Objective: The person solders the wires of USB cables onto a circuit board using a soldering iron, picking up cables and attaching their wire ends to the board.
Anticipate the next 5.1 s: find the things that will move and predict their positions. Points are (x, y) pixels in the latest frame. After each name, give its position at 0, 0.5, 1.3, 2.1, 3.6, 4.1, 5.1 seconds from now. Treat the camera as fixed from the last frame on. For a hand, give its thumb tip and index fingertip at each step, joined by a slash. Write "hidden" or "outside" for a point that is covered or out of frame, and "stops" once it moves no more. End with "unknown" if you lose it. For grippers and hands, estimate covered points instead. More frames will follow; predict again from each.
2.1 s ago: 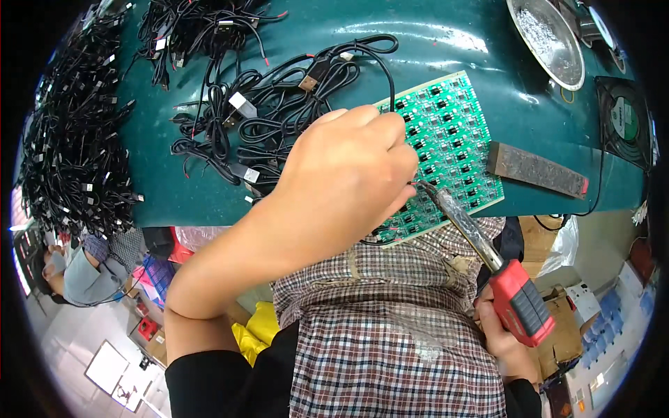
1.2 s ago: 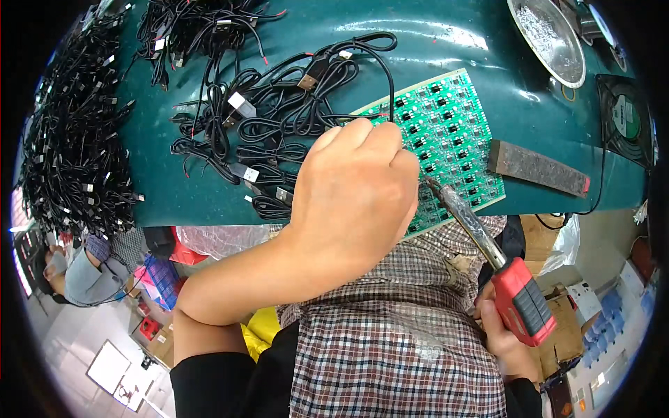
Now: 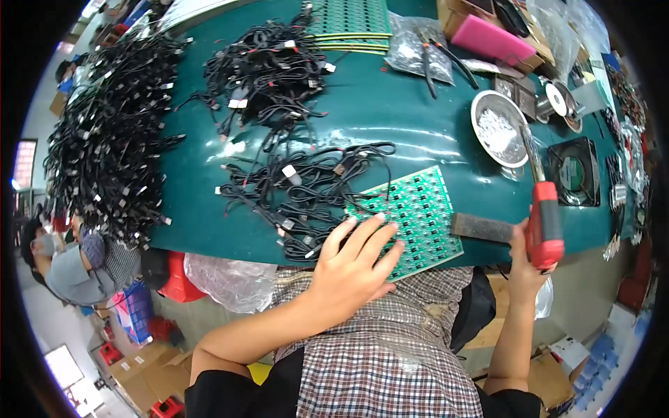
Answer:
red soldering gun: (542, 217) (489, 215) (478, 219) (476, 221) (498, 214) (501, 213) (501, 283)
black coiled USB cable: (256, 206) (256, 206) hidden hidden (274, 213) (243, 270) (377, 296)
left hand: (387, 289)/(402, 247) (389, 270)/(401, 232) outside unknown
right hand: (516, 229)/(533, 209) (486, 222)/(500, 203) (479, 213)/(495, 208) (478, 213)/(494, 209) (498, 209)/(514, 197) (502, 207)/(519, 197) (428, 295)/(457, 272)

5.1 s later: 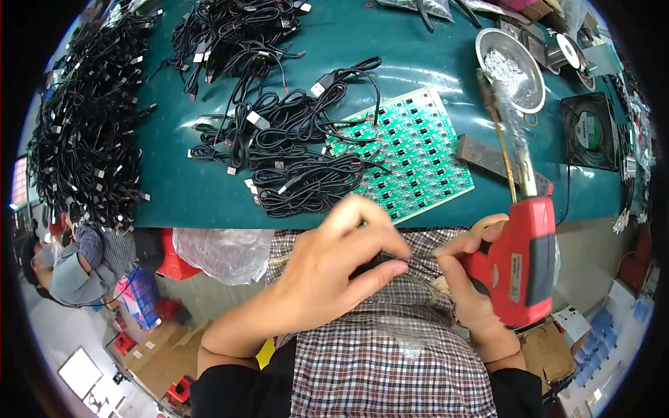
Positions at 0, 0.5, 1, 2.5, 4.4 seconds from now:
red soldering gun: (523, 251) (523, 232) (535, 227) (481, 228) (523, 270)
black coiled USB cable: (374, 264) (381, 286) (379, 234) (394, 224) (293, 196)
left hand: (396, 268)/(399, 249) (418, 302)/(415, 291) (390, 232)/(392, 227) (390, 221)/(388, 214) (385, 185)/(383, 179)
right hand: (435, 262)/(471, 235) (448, 297)/(479, 238) (447, 254)/(482, 220) (415, 246)/(425, 223) (468, 295)/(483, 261)

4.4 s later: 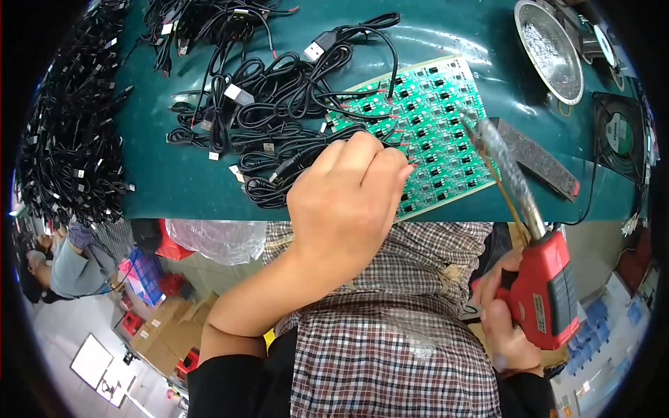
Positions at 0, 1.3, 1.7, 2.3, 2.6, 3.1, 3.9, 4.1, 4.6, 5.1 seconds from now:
red soldering gun: (541, 280) (512, 282) (522, 283) (521, 290) (517, 290) (515, 289) (529, 283) (528, 280) (528, 282) (531, 274)
black coiled USB cable: (287, 183) (283, 186) (282, 187) (282, 186) (282, 187) (283, 186) (296, 171) (301, 165) stops
black coiled USB cable: (209, 94) (209, 94) (209, 94) (209, 94) (209, 94) (209, 94) (209, 94) (202, 114) (142, 130) (301, 244)
left hand: (399, 169)/(397, 164) (396, 169)/(396, 167) (396, 171)/(396, 167) (402, 168)/(395, 167) (400, 172)/(396, 169) (400, 174)/(397, 171) (338, 152)/(347, 134) (191, 122)/(184, 115) (140, 112)/(137, 107) (336, 196)/(340, 185)
right hand: (482, 300)/(500, 262) (464, 303)/(467, 277) (473, 298)/(475, 294) (475, 305)/(481, 301) (471, 304)/(479, 300) (468, 305)/(473, 299) (490, 294)/(490, 278) (492, 291)/(489, 277) (491, 293)/(491, 278) (482, 286)/(491, 263)

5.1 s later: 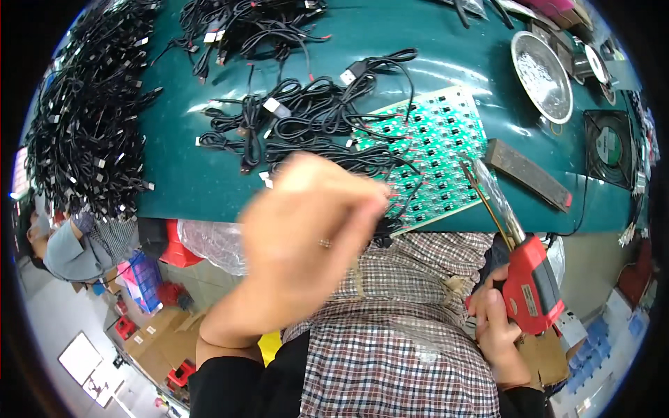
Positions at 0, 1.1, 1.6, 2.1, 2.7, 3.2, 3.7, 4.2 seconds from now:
red soldering gun: (529, 278) (530, 228) (548, 255) (511, 299) (509, 296) (508, 296) (515, 297) (517, 303)
black coiled USB cable: (329, 238) (396, 251) (389, 194) (311, 197) (308, 196) (307, 198) stops
left hand: (361, 198)/(367, 188) (431, 249)/(427, 237) (422, 202)/(423, 198) (417, 188)/(412, 188) stops
right hand: (484, 291)/(491, 271) (448, 244)/(487, 208) (488, 266)/(514, 241) (469, 317)/(474, 304) (467, 313)/(472, 301) (466, 313)/(470, 301) (471, 312)/(471, 297) (471, 319)/(473, 305)

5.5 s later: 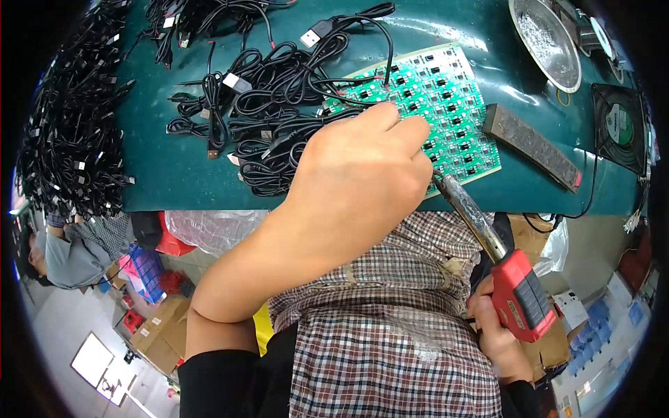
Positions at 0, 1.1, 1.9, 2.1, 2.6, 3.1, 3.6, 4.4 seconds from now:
red soldering gun: (517, 287) (622, 246) (604, 195) (604, 199) (604, 208) (611, 227) (581, 231) (565, 240)
black coiled USB cable: (215, 115) (215, 115) (215, 115) (215, 115) (214, 104) (149, 151) (372, 210) (439, 256)
left hand: (402, 172)/(403, 170) (397, 183)/(404, 177) (186, 143)/(192, 124) (200, 139)/(198, 126) (234, 90)/(216, 96) (159, 111)/(148, 104) (366, 208)/(386, 194) (430, 260)/(438, 234)
right hand: (476, 298)/(479, 295) (589, 202)/(594, 186) (574, 187)/(583, 172) (575, 190)/(582, 173) (577, 198)/(583, 181) (579, 221)/(586, 194) (526, 228)/(549, 196) (463, 237)/(512, 198)

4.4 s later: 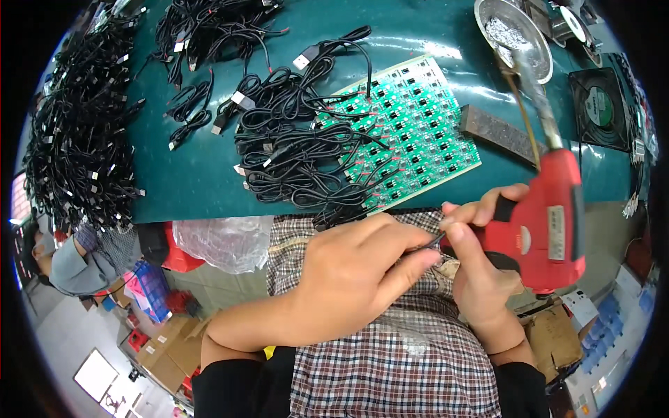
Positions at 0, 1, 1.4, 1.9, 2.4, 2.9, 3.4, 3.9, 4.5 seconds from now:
red soldering gun: (546, 219) (536, 228) (524, 234) (529, 247) (518, 293) (508, 291) (508, 289) (516, 287) (519, 290)
black coiled USB cable: (423, 247) (384, 222) (383, 219) (374, 194) (285, 206) (289, 202) (289, 203) (289, 203) (285, 198)
left hand: (416, 252)/(421, 226) (394, 221)/(393, 212) (396, 217)/(396, 211) (384, 182)/(380, 180) (389, 181)/(384, 181) (393, 181)/(389, 180) (390, 181)/(387, 182) (391, 181)/(387, 181) (387, 178)/(383, 174)
right hand: (445, 227)/(489, 187) (451, 230)/(485, 195) (441, 236)/(461, 220) (459, 253)/(475, 232) (473, 308)/(475, 294) (464, 306)/(469, 292) (464, 304)/(468, 290) (467, 306)/(471, 292) (472, 304)/(472, 295)

